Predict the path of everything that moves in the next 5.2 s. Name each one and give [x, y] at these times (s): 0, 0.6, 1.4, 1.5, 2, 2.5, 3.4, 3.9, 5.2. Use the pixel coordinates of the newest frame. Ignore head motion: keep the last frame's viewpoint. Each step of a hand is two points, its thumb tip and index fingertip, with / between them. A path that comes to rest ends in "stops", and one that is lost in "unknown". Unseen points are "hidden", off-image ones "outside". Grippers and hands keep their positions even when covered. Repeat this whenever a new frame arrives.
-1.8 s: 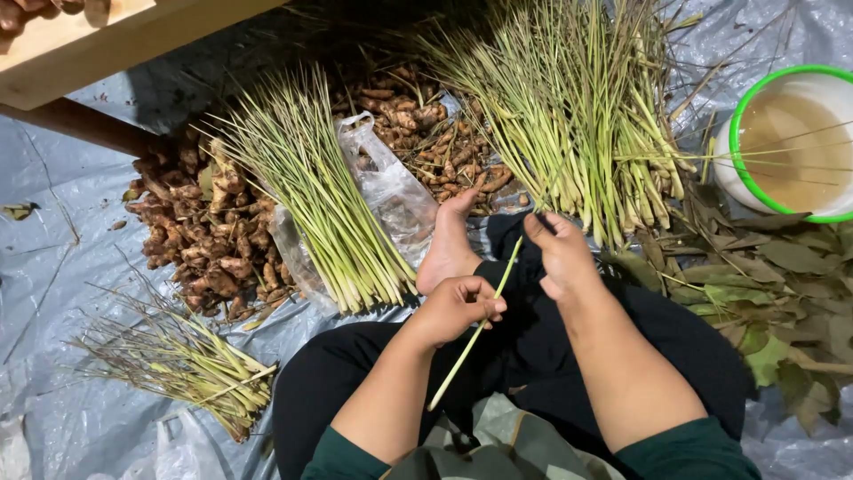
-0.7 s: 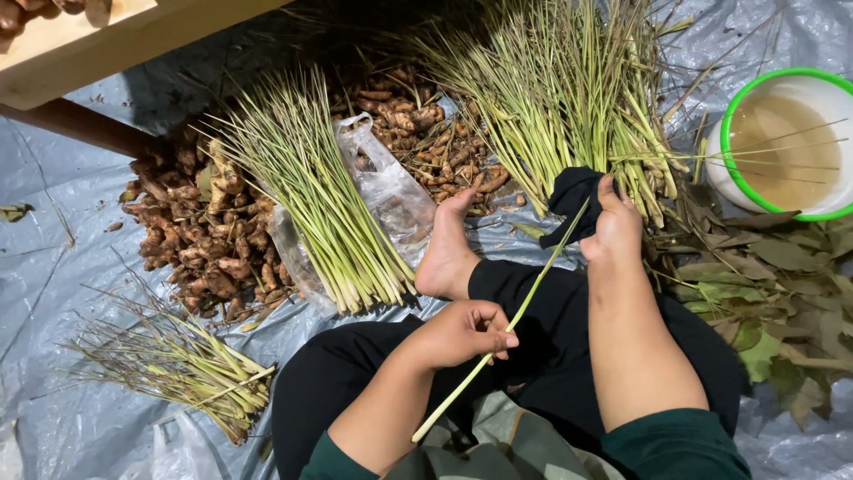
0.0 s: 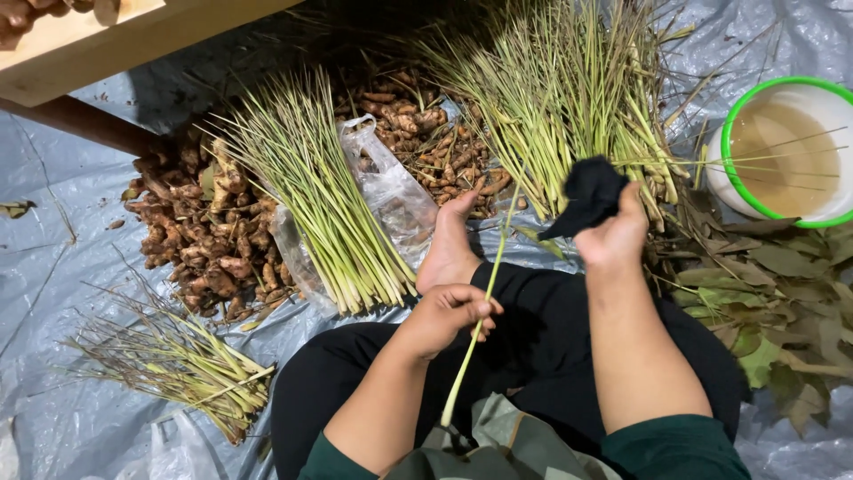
lemongrass stalk: [493, 277] [488, 272] [510, 293] [512, 293] [520, 296] [530, 296] [475, 255] [488, 269] [518, 286]
black cloth: [589, 195] [484, 252] [531, 213] [534, 210] [547, 206] [568, 198] [469, 247] [481, 250] [557, 203]
left hand: [489, 306]/[494, 305] [486, 292]/[492, 291] [503, 317]/[505, 319] [505, 321]/[507, 325] [505, 347]/[502, 357] [502, 363]/[494, 373] [474, 285]/[488, 277] [480, 294]/[492, 298] [496, 327]/[498, 339]
right hand: [644, 172]/[613, 166] [494, 240]/[495, 242] [551, 193]/[545, 199] [559, 188]/[551, 193] [574, 183]/[568, 188] [604, 179]/[596, 187] [481, 249]/[474, 232] [492, 231]/[495, 238] [584, 182]/[581, 187]

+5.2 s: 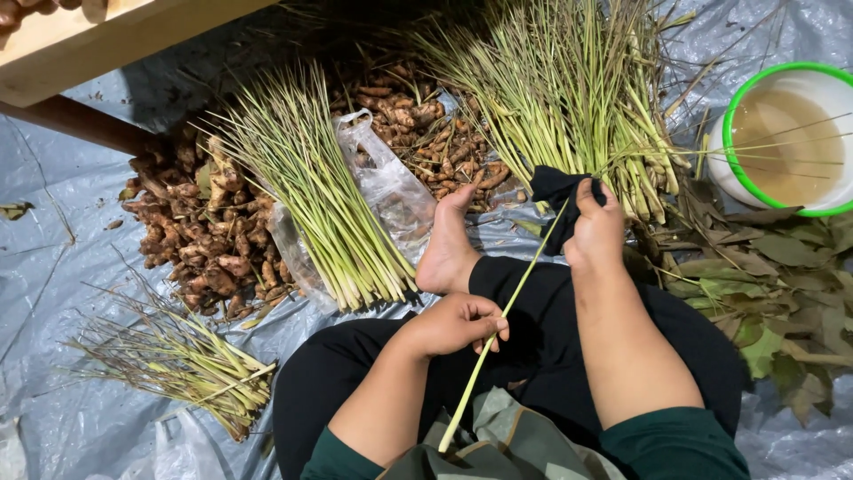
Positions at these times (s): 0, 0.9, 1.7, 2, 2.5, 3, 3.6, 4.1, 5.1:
lemongrass stalk: [522, 283] [530, 289] [535, 288] [468, 263] hidden hidden hidden hidden hidden
black cloth: [561, 199] [590, 188] [612, 179] [613, 199] [587, 225] [588, 228] [669, 221] [632, 239] [525, 291]
left hand: [501, 324]/[503, 336] [500, 339]/[499, 349] [491, 348]/[491, 358] [474, 286]/[473, 264] [357, 254]/[341, 231] [337, 246]/[315, 229] [339, 226]/[331, 214] [355, 222]/[353, 211] [487, 250]/[485, 239]
right hand: [589, 177]/[585, 182] [627, 172]/[623, 171] [653, 166]/[646, 167] [653, 171]/[641, 173] [616, 186]/[598, 194] [610, 187]/[591, 194] [728, 174]/[688, 178] [562, 217]/[563, 222] [508, 271]/[521, 271]

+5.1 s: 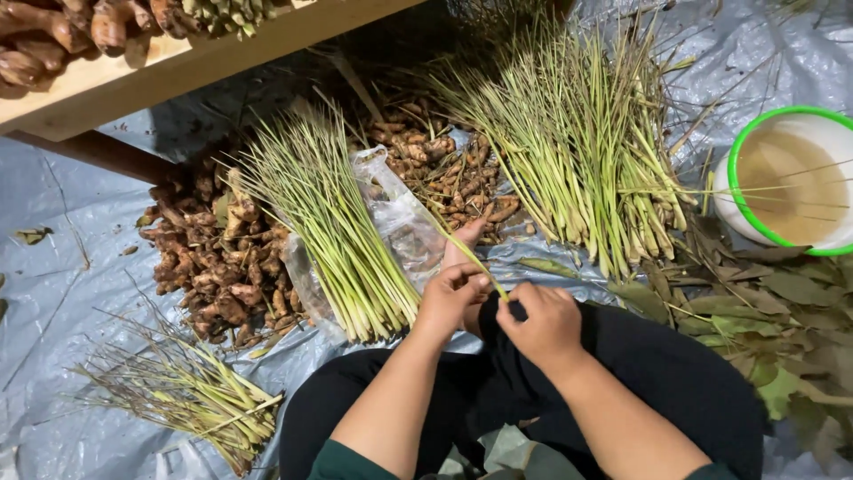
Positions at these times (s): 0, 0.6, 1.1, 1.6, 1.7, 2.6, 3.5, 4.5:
black cloth: [504, 317] [523, 299] stops
lemongrass stalk: [446, 233] [437, 180] [454, 186] [503, 207] [503, 207] [491, 204] [476, 212] [413, 237]
left hand: [483, 280]/[481, 269] [478, 281]/[484, 260] [482, 290]/[476, 273] [493, 310]/[487, 294] [493, 310]/[487, 295] [490, 317]/[488, 310] [490, 311]/[487, 300] [457, 274]/[459, 265]
right hand: [502, 301]/[515, 301] [537, 250]/[531, 242] [492, 272]/[489, 264] [495, 270]/[494, 268] [494, 272]/[493, 269] [492, 282]/[489, 280] [489, 280]/[494, 276] [484, 280]/[475, 280]

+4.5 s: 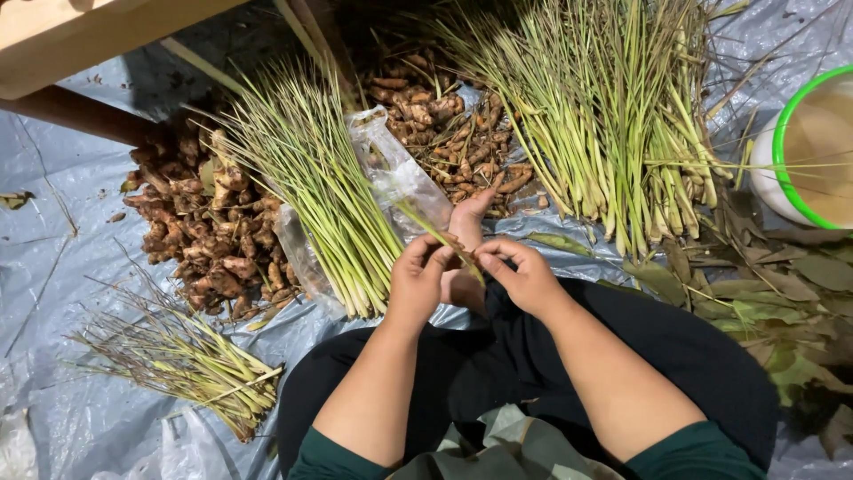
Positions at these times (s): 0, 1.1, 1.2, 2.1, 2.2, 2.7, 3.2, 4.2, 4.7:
lemongrass stalk: [407, 209] [471, 168] [473, 162] [539, 183] [551, 191] [564, 177] [498, 181] [488, 214] [487, 206]
left hand: [453, 249]/[455, 240] [472, 261]/[469, 259] [475, 262]/[471, 261] [483, 269]/[475, 260] [478, 266]/[470, 257] [352, 255]/[352, 255] [221, 401]/[189, 418] [447, 302]/[447, 296] [437, 299]/[443, 298]
right hand: [481, 257]/[472, 256] [472, 268]/[477, 262] [477, 262]/[482, 259] [486, 247]/[487, 248] [505, 237]/[500, 241] [514, 226]/[504, 227] [480, 250]/[477, 245] [447, 282]/[450, 282] [446, 288]/[446, 287]

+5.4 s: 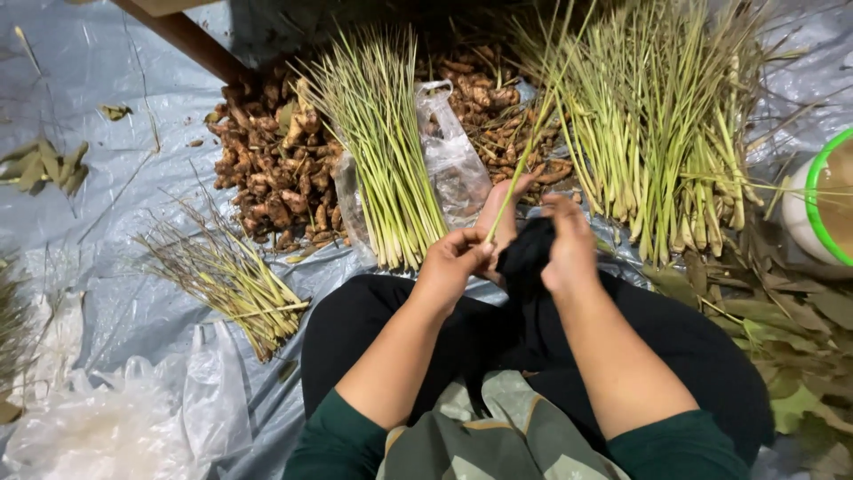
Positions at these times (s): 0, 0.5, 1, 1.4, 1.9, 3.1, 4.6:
black cloth: [528, 253] [520, 206] [531, 229] [646, 209] [517, 239] hidden [546, 219]
lemongrass stalk: [526, 153] [548, 128] [579, 174] [585, 201] [507, 149] [446, 159] [492, 151]
left hand: [493, 248]/[490, 235] [516, 236]/[508, 228] [532, 253]/[529, 252] [531, 265]/[533, 255] [504, 221]/[505, 210] [496, 215]/[490, 216] [503, 222]/[501, 215]
right hand: [563, 200]/[550, 201] [521, 220]/[522, 225] [562, 214]/[542, 222] [700, 202]/[671, 196] [504, 237]/[499, 244] [505, 238]/[508, 238] [580, 205]/[558, 189]

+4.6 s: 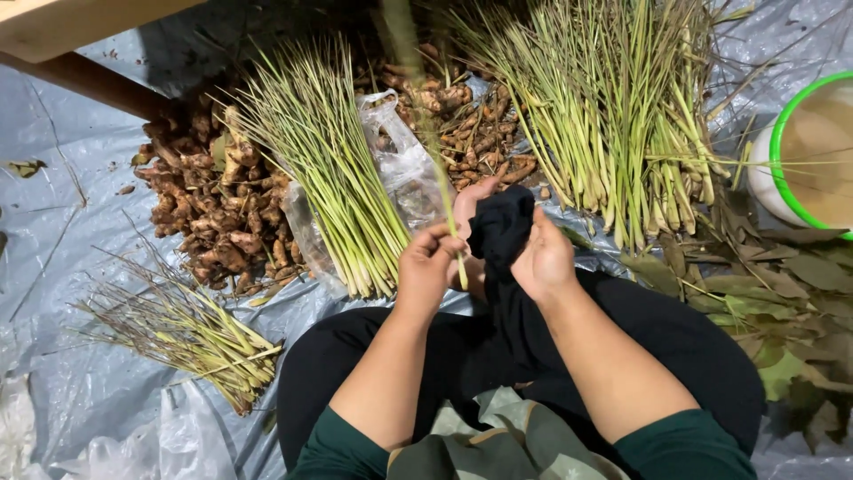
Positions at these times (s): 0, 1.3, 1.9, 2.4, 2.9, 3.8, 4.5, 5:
black cloth: [503, 228] [611, 196] [714, 181] [515, 206] [510, 229] [589, 204] [767, 193] [706, 200]
lemongrass stalk: [437, 167] [603, 203] [505, 191] [484, 162] [526, 196] [577, 206] [566, 251] [379, 169]
left hand: [460, 238]/[457, 230] [471, 297]/[470, 288] [453, 268]/[451, 262] [470, 248]/[473, 239] [485, 270]/[488, 261] [472, 287]/[475, 287] [467, 296]/[468, 297] [400, 248]/[396, 237]
right hand: [535, 207]/[511, 193] [654, 170]/[643, 169] [778, 194]/[763, 183] [531, 200]/[534, 181] [503, 220]/[511, 202] [607, 181]/[616, 172] [835, 183]/[839, 186] [765, 181]/[731, 185]

